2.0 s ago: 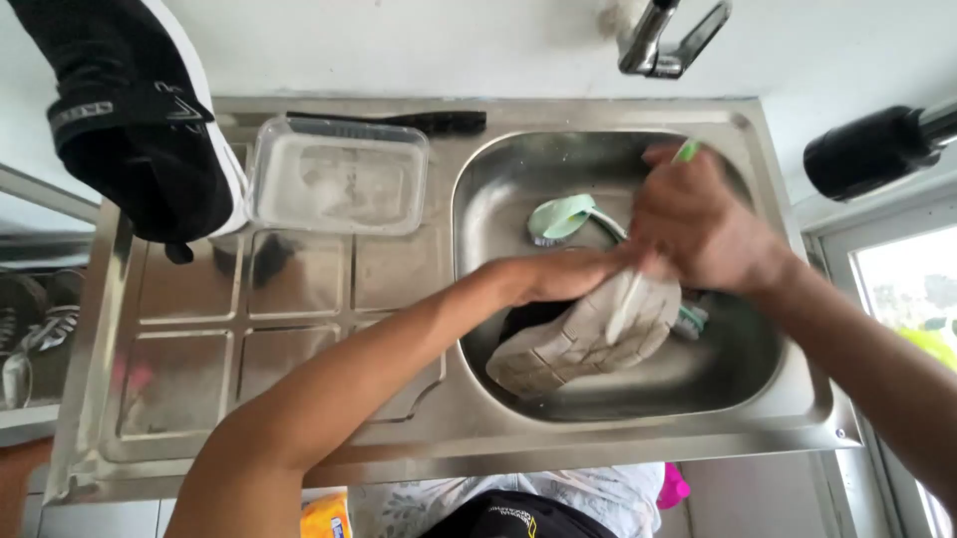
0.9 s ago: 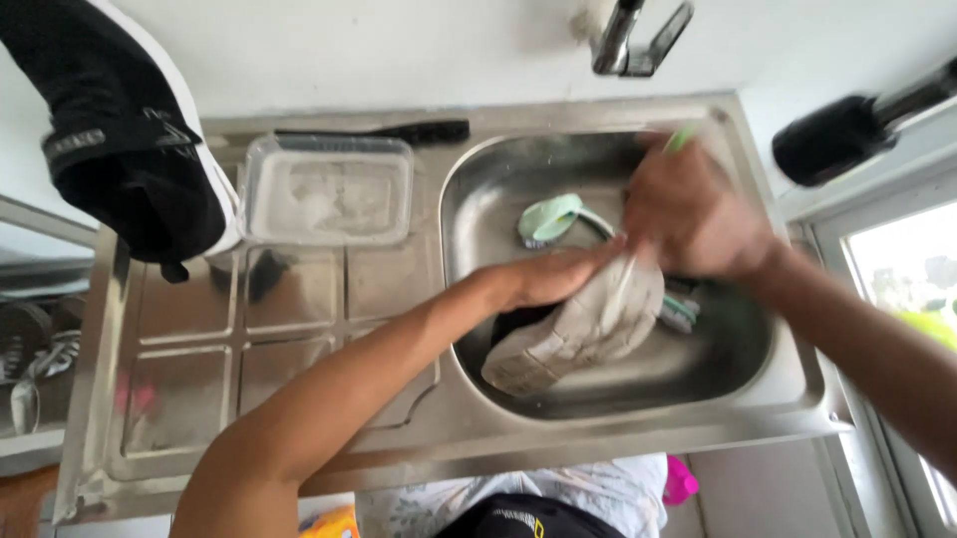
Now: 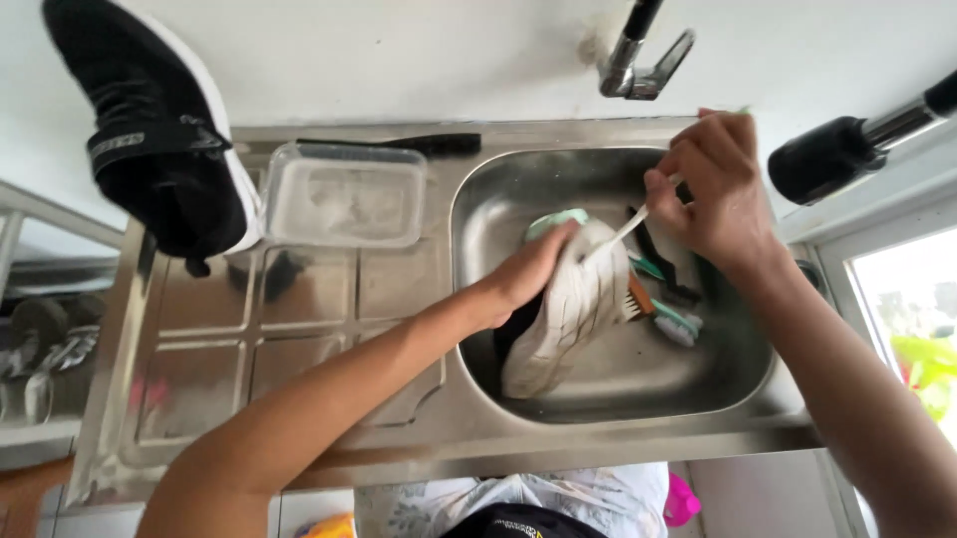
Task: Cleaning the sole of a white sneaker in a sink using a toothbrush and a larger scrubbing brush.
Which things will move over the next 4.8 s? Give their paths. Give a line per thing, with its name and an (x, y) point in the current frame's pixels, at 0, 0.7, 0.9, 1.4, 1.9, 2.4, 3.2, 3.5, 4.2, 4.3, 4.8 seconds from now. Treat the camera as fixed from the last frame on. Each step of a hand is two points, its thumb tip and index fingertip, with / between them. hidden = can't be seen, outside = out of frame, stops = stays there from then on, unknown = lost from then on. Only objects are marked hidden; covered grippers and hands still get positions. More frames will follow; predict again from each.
white-soled sneaker: (562, 311) (539, 317) (541, 313) (543, 317) (542, 317) (546, 322) (544, 323) (547, 327) (549, 335) stops
white and green toothbrush: (655, 203) (613, 236) (600, 255) (597, 271) (603, 268) (599, 264) (629, 233) (617, 238) (596, 269) (611, 250) (591, 266)
left hand: (591, 219)/(594, 225) (504, 239)/(546, 245) (506, 241)/(549, 241) (505, 237)/(543, 240) (505, 237)/(539, 242) (510, 241)/(550, 244) (525, 263)/(540, 245) (528, 261)/(543, 248) (535, 257)/(545, 255) stops
right hand: (648, 176)/(670, 181) (609, 204)/(645, 231) (593, 223)/(619, 243) (584, 244)/(619, 260) (594, 236)/(627, 256) (588, 235)/(616, 260) (625, 202)/(638, 209) (614, 206)/(627, 221) (589, 243)/(608, 253) (616, 220)/(629, 231) (590, 239)/(601, 239)

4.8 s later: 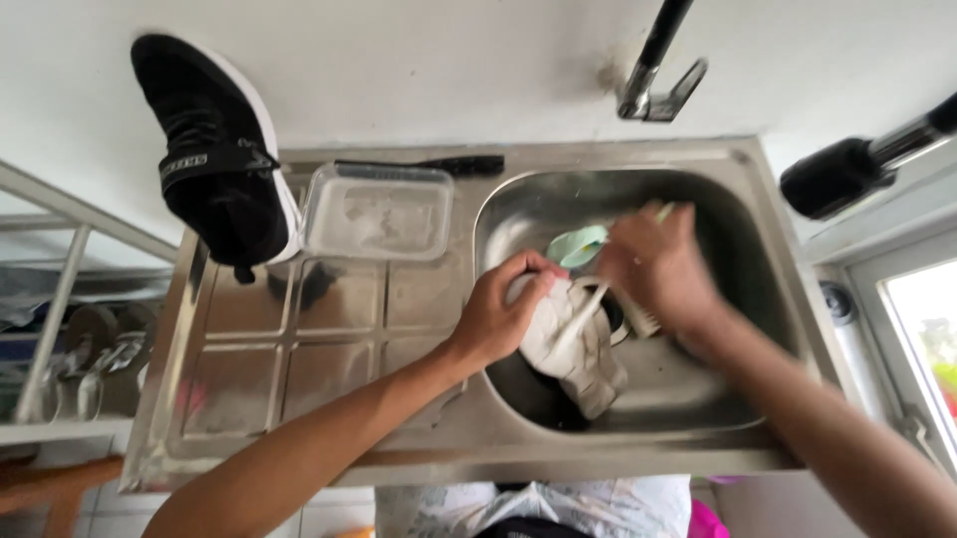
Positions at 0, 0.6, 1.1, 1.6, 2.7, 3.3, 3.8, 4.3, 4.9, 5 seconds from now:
white and green toothbrush: (609, 281) (643, 247) (647, 244) (646, 244) (616, 294) (642, 251) (656, 245) (662, 252) (624, 284) (638, 268)
right hand: (607, 255)/(617, 255) (637, 216)/(662, 238) (646, 214)/(665, 231) (645, 215)/(669, 234) (607, 261)/(631, 280) (652, 218)/(663, 236) (658, 210)/(678, 232) (659, 219)/(677, 239) (618, 259)/(632, 272) (638, 244)/(648, 251)

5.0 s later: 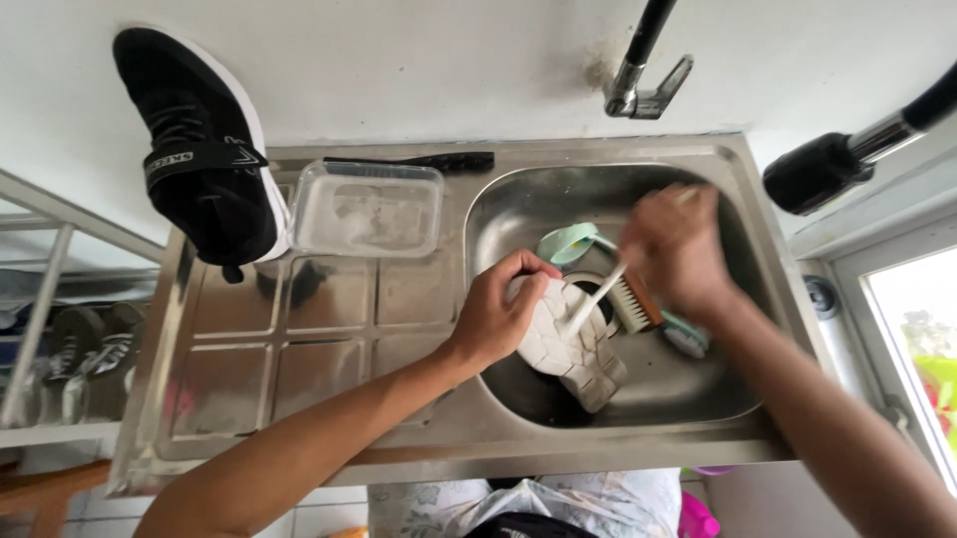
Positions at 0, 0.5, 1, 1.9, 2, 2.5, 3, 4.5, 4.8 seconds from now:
white-soled sneaker: (565, 339) (567, 340) (568, 342) (570, 341) (566, 342) (562, 340) (582, 319) (669, 289) (673, 297)
white and green toothbrush: (627, 265) (617, 269) (606, 286) (651, 250) (612, 292) (672, 227) (675, 184) (747, 335) (765, 320)
left hand: (542, 277)/(557, 278) (541, 277)/(558, 279) (543, 280)/(560, 281) (545, 280)/(561, 282) (545, 278)/(557, 282) (541, 272)/(551, 277) (564, 283)/(554, 254) (709, 206)/(691, 203) (718, 217)/(688, 207)
right hand: (626, 241)/(637, 248) (610, 246)/(623, 255) (597, 261)/(618, 272) (652, 217)/(669, 231) (599, 265)/(624, 277) (680, 193)/(692, 213) (683, 152)/(687, 136) (747, 298)/(743, 275) (759, 248)/(732, 250)

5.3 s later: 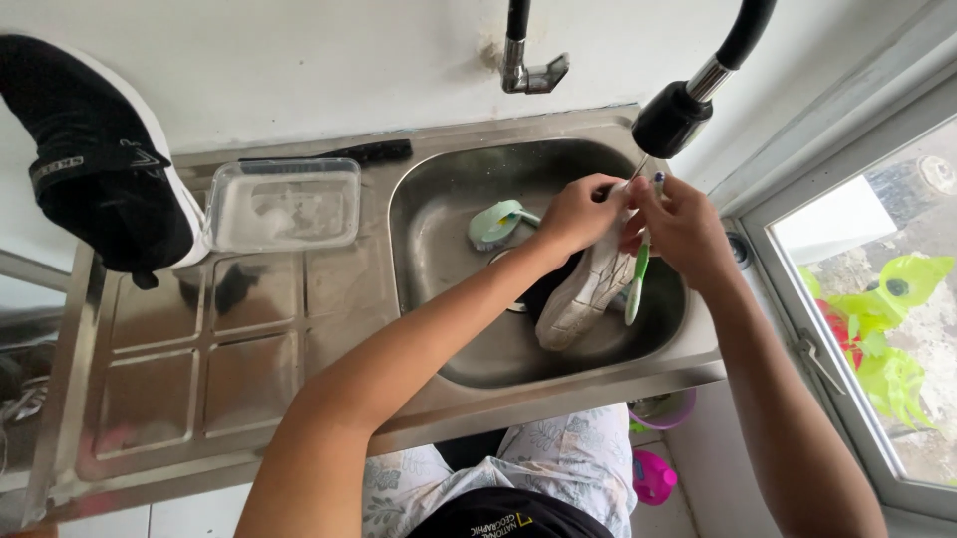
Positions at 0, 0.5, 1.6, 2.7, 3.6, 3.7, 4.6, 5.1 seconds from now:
white-soled sneaker: (586, 276) (560, 254) (471, 286) (452, 289) (463, 288) (466, 285) (473, 284) (479, 286)
white and green toothbrush: (644, 250) (619, 248) (577, 93) (383, 170) (542, 209) (547, 210) (567, 182) (567, 187)
left hand: (630, 188)/(628, 184) (549, 173)/(563, 169) (443, 218)/(472, 209) (445, 234)/(447, 204) (464, 215)/(478, 189) (469, 213)/(484, 188) (474, 223)/(492, 200) (479, 225)/(481, 198)
right hand: (631, 175)/(626, 200) (616, 160)/(599, 208) (583, 20)/(554, 40) (408, 171)/(390, 163) (530, 178)/(559, 191) (534, 178)/(564, 191) (560, 145)/(580, 168) (554, 154)/(574, 176)

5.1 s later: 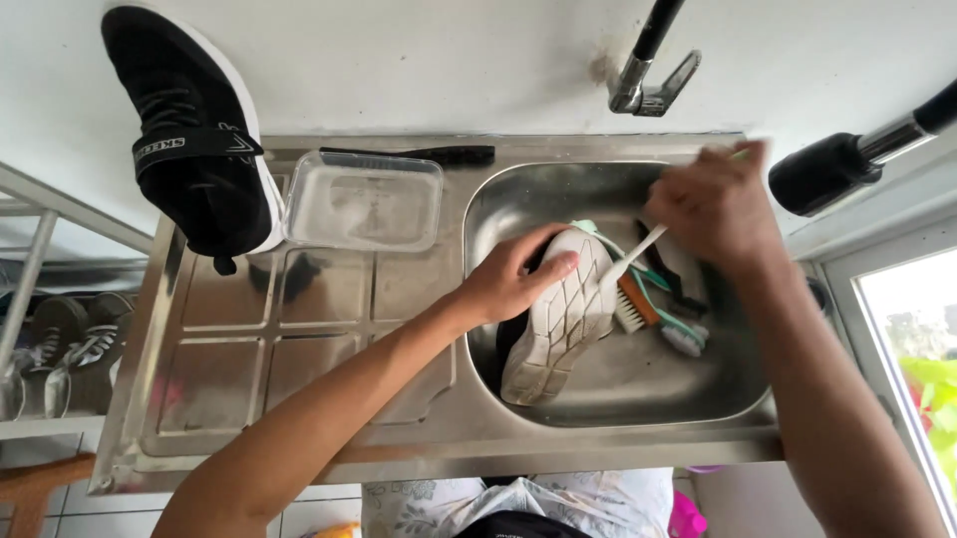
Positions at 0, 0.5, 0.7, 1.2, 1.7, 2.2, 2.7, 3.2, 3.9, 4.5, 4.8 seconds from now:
white and green toothbrush: (670, 223) (649, 251) (643, 252) (681, 217) (678, 218) (673, 226) (646, 253) (648, 253) (653, 241) (638, 237) (670, 234)
left hand: (572, 254)/(574, 222) (580, 257)/(583, 224) (572, 251)/(577, 220) (575, 254)/(580, 222) (577, 255)/(581, 223) (572, 254)/(576, 223) (582, 255)/(589, 223) (578, 254)/(584, 222) (568, 256)/(580, 229) (574, 276)/(595, 252) (547, 230)/(590, 237)
right hand: (661, 185)/(680, 212) (637, 223)/(643, 242) (649, 207)/(654, 229) (668, 180)/(680, 196) (659, 164)/(692, 212) (693, 168)/(683, 208) (634, 203)/(637, 228) (632, 195)/(643, 222) (652, 188)/(675, 235) (609, 206)/(631, 239) (675, 182)/(691, 225)

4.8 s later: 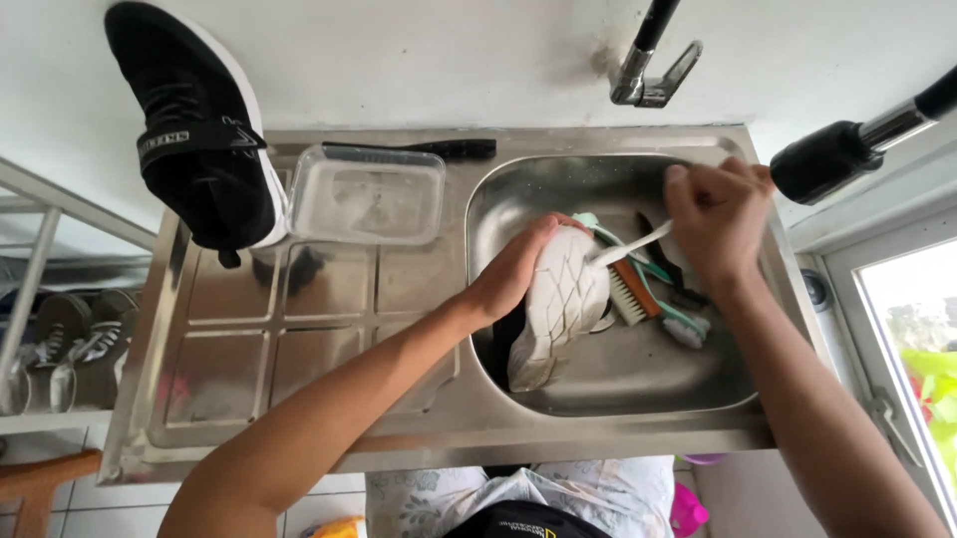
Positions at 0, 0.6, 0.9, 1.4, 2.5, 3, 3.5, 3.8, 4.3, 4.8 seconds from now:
white-soled sneaker: (558, 306) (562, 313) (559, 312) (558, 308) (554, 316) (554, 312) (555, 309) (557, 307) (569, 310) (577, 305)
white and green toothbrush: (671, 226) (666, 206) (649, 208) (625, 232) (609, 262) (641, 210) (652, 187) (648, 206) (660, 217) (633, 235)
left hand: (550, 222)/(592, 228) (575, 226)/(609, 231) (575, 221)/(597, 225) (568, 213)/(594, 216) (573, 219)/(599, 221) (557, 216)/(595, 227) (573, 216)/(600, 220) (558, 207)/(573, 206) (567, 234)/(581, 236) (583, 270)/(581, 227)
right hand: (676, 174)/(692, 217) (662, 156)/(688, 201) (637, 151)/(667, 192) (626, 190)/(628, 214) (564, 232)/(598, 254) (626, 158)/(634, 187) (643, 132)/(670, 180) (636, 144)/(667, 186) (646, 179)/(643, 220) (624, 194)/(616, 246)

